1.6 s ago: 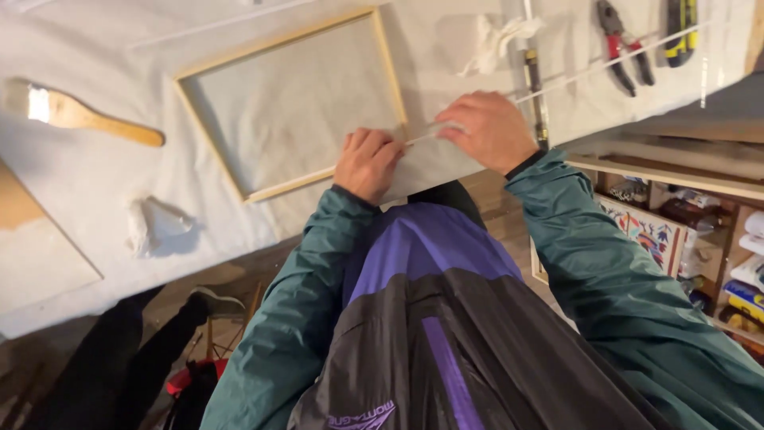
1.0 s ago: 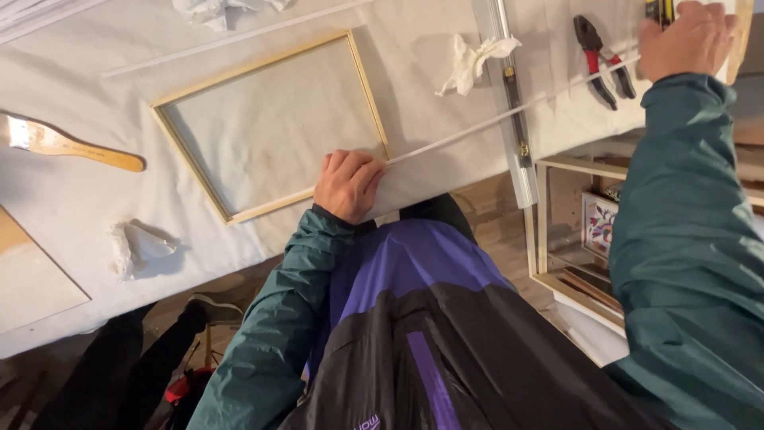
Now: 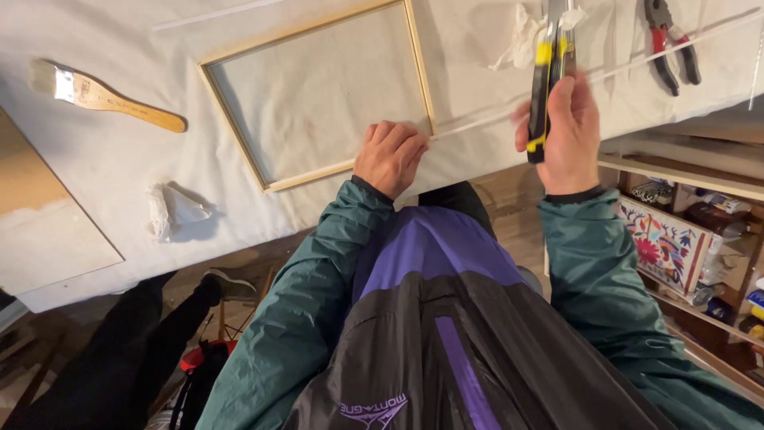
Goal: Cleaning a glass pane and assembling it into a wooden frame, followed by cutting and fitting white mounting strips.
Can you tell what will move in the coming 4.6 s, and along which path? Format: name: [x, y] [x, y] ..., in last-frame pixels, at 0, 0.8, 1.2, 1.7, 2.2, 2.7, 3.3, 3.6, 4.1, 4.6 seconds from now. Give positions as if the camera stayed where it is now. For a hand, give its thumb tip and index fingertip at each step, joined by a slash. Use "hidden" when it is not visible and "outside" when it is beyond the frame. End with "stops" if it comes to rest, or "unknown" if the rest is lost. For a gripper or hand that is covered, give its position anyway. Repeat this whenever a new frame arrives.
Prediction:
yellow and black utility knife: [543, 84] [488, 180] [459, 183] [459, 179] [458, 184] [455, 186] [485, 52] [453, 143] stops
long white mounting strip: [507, 111] [499, 109] [499, 106] [503, 103] [504, 105] [503, 108] [580, 109] stops
left hand: [423, 149]/[425, 138] [424, 145]/[427, 131] [423, 144]/[426, 125] [420, 144]/[428, 125] [420, 144]/[423, 129] [422, 142]/[424, 128] [413, 162]/[409, 152] [370, 213]/[364, 214] [328, 240]/[325, 239] outside
right hand: [564, 83]/[548, 72] [474, 172]/[491, 147] [443, 180]/[455, 158] [443, 184]/[452, 157] [441, 183]/[450, 159] [442, 184]/[451, 163] [510, 48]/[485, 25] [445, 58]/[426, 46] [167, 193]/[176, 193] outside/[168, 423]

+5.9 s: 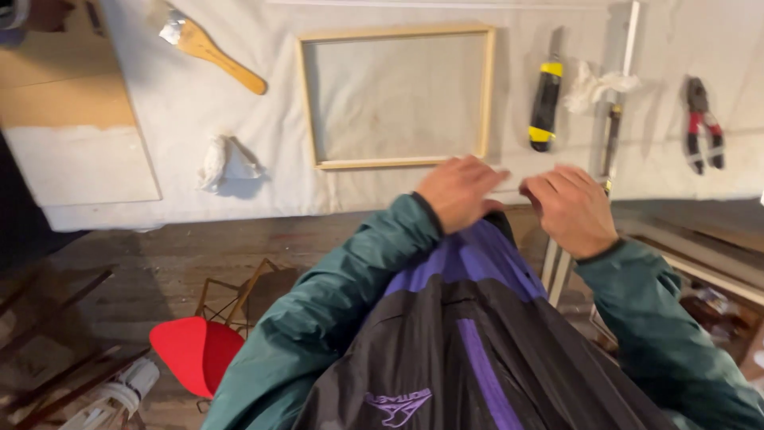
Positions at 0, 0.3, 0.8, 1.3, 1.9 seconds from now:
long white mounting strip: [621, 195] [608, 194] [535, 123] [499, 59] [490, 43]
left hand: [498, 203]/[502, 177] [467, 194]/[468, 187] [291, 99]/[293, 93] [276, 73]/[267, 58] [302, 53]/[298, 44]
right hand: [533, 193]/[529, 188] [514, 199]/[519, 188] [563, 133]/[570, 129] [526, 66]/[530, 62] [508, 50]/[514, 48]

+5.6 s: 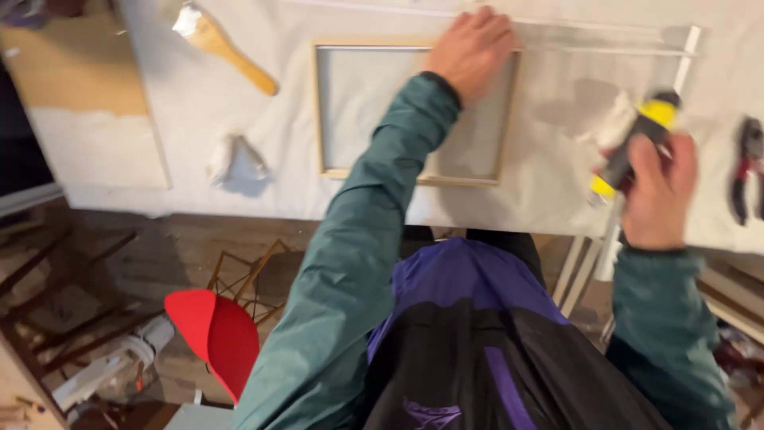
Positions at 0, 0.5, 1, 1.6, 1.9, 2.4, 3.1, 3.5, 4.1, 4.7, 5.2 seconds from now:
yellow and black utility knife: [633, 146] [654, 205] [446, 240] [202, 246] [196, 236] [198, 236] [199, 233] stops
long white mounting strip: [549, 49] [488, 119] [488, 119] hidden hidden hidden hidden hidden hidden hidden hidden
short white mounting strip: [436, 178] [363, 240] [198, 349] [143, 292] [139, 305] [132, 301] stops
left hand: [505, 56]/[509, 42] [480, 299]/[500, 292] [218, 273]/[210, 266] [169, 237]/[169, 219] [171, 237]/[172, 214] stops
right hand: [639, 143]/[639, 140] [665, 239]/[661, 229] [444, 259]/[453, 214] [224, 268]/[192, 235] [222, 256]/[185, 227] [228, 250]/[186, 226] [230, 249]/[189, 224] [231, 249]/[191, 223] [229, 247]/[192, 222] [229, 245]/[198, 217] [222, 250]/[198, 220]

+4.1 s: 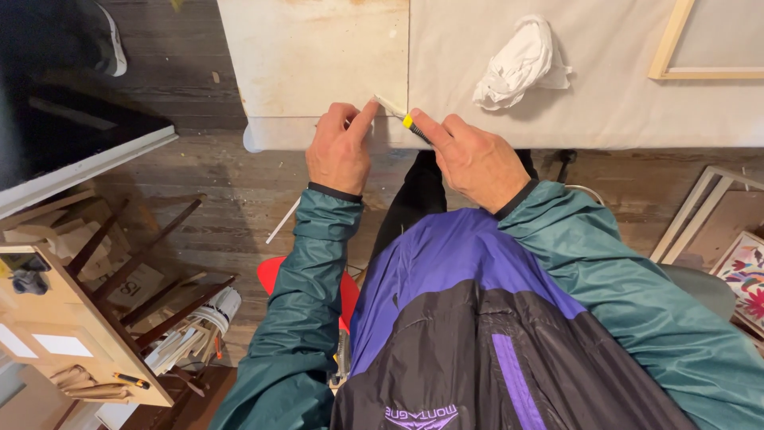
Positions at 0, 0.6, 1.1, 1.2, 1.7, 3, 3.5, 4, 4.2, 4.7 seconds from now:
yellow and black utility knife: [414, 125] [411, 122] [407, 123] [416, 131] [521, 169] [700, 335] [694, 327] [689, 325] [697, 330] [691, 301]
short white mounting strip: [292, 209] [292, 208] [293, 212] [293, 213] [430, 141] [508, 238] [510, 236] [501, 233] [503, 233] [607, 212]
left hand: [358, 130]/[375, 102] [360, 130]/[374, 100] [358, 130]/[370, 98] [358, 130]/[371, 98] [417, 156]/[425, 134] [659, 318]/[688, 314] [661, 321]/[695, 319] [659, 324]/[701, 331] [667, 329]/[708, 338] [605, 231]/[609, 227]
right hand: [439, 150]/[415, 110] [437, 148]/[414, 107] [430, 153]/[415, 110] [434, 157]/[420, 114] [518, 167]/[517, 140] [700, 351]/[700, 319] [700, 329]/[706, 322] [674, 318]/[704, 322] [674, 318]/[708, 326] [707, 254]/[666, 229]

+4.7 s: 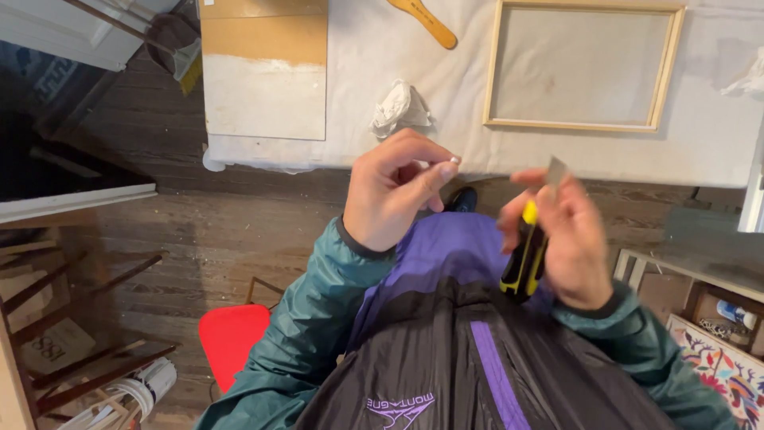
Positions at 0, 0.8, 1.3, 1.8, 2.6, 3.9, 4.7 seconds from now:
yellow and black utility knife: [529, 239] [475, 176] [456, 177] [456, 178] [454, 179] [449, 189] [437, 193]
short white mounting strip: [454, 161] [416, 193] [402, 197] [402, 199] [399, 200] [411, 174] [396, 178]
left hand: [455, 174]/[456, 171] [433, 162]/[439, 167] [414, 166]/[421, 168] [415, 169]/[418, 172] [412, 170]/[415, 175] [406, 182]/[409, 181] [391, 190]/[395, 190]
right hand: [530, 202]/[508, 192] [497, 199]/[478, 148] [489, 201]/[455, 149] [495, 202]/[455, 151] [495, 202]/[453, 151] [473, 210]/[447, 161] [467, 208]/[434, 166]

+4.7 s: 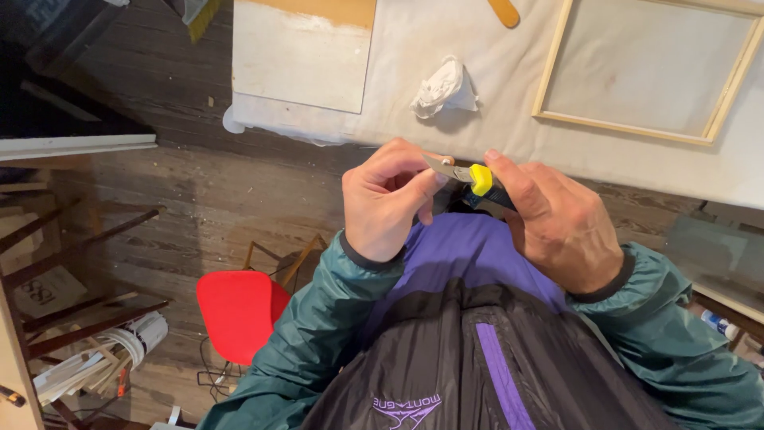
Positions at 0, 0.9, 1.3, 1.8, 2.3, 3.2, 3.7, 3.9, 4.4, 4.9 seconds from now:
yellow and black utility knife: [486, 183] [500, 147] [403, 172] [455, 133] [421, 140] [399, 143] [395, 146] [397, 158] [435, 200] [481, 236]
short white mounting strip: [445, 161] [414, 155] [329, 146] [296, 142] [270, 174] [264, 173] [265, 167] [395, 148] [281, 165] [306, 114]
left hand: [437, 174]/[442, 173] [412, 165]/[415, 158] [250, 80]/[255, 59] [155, 115]/[158, 106] [371, 170]/[374, 146] [383, 148]/[385, 138] [383, 149]/[385, 138] [388, 157]/[395, 144] [395, 155]/[402, 130] [241, 48]/[250, 55]
right hand: [511, 203]/[493, 154] [483, 176]/[492, 141] [386, 209]/[391, 180] [420, 164]/[423, 157] [395, 163]/[406, 143] [393, 146]/[402, 148] [390, 149]/[402, 156] [394, 160]/[406, 165] [412, 160]/[408, 161] [478, 185]/[476, 188]

